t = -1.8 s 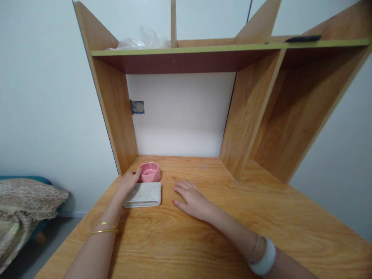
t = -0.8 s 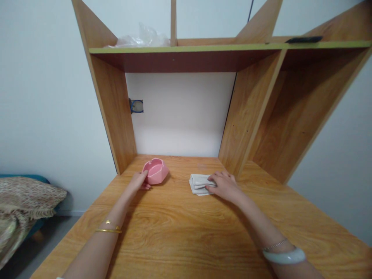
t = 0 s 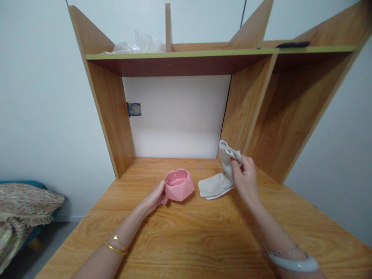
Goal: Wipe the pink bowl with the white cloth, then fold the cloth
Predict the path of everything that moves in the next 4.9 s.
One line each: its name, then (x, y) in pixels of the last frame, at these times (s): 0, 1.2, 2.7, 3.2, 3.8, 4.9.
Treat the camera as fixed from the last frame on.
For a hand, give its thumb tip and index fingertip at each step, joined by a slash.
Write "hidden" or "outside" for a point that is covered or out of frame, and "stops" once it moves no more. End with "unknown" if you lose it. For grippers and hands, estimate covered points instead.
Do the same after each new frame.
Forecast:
pink faceted bowl: (179, 185) (186, 194) (190, 197) (188, 195) (185, 192) (189, 198)
white cloth: (223, 175) (198, 191) (196, 179) (195, 187) (198, 190) (198, 186)
left hand: (169, 179)/(173, 190) (184, 193)/(179, 181) (182, 199)/(184, 180) (183, 191)/(176, 173) (188, 198)/(179, 181) (186, 202)/(186, 179)
right hand: (233, 161)/(230, 156) (198, 192)/(196, 174) (198, 187)/(197, 163) (199, 188)/(197, 172) (195, 189)/(199, 174) (196, 189)/(195, 167)

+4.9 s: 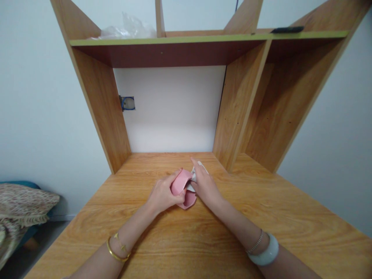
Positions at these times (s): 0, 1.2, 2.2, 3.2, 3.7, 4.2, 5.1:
pink faceted bowl: (184, 188) (181, 182) (184, 177) (178, 182) (168, 172) (182, 171) (214, 170)
white cloth: (194, 177) hidden (193, 182) (198, 173) (183, 194) (194, 214) (192, 207)
left hand: (181, 193)/(181, 171) (184, 193)/(178, 170) (188, 193)/(172, 165) (171, 180)/(171, 171) (161, 170)/(166, 173) unknown

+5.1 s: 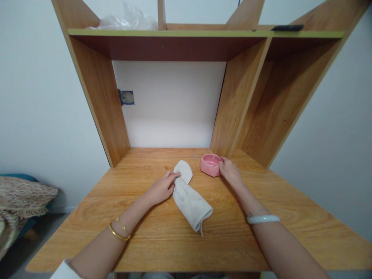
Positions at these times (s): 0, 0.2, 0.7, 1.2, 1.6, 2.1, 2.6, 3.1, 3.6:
white cloth: (189, 198) (189, 198) (186, 199) (169, 177) (175, 171) (182, 170) (175, 185) (180, 192) (217, 186)
left hand: (173, 186)/(182, 175) (172, 186)/(180, 176) (172, 183)/(174, 177) (157, 166)/(154, 165) (160, 166)/(157, 165) (160, 177)/(161, 177) (172, 173)/(178, 179) (168, 188)/(178, 182) (173, 178)/(178, 179)
right hand: (220, 161)/(219, 158) (220, 158)/(223, 154) (190, 172)/(192, 179) (184, 192)/(178, 175) (187, 173)/(188, 173) (204, 157)/(203, 158) (176, 178)/(180, 173) (184, 176)/(182, 167) (216, 176)/(218, 169)

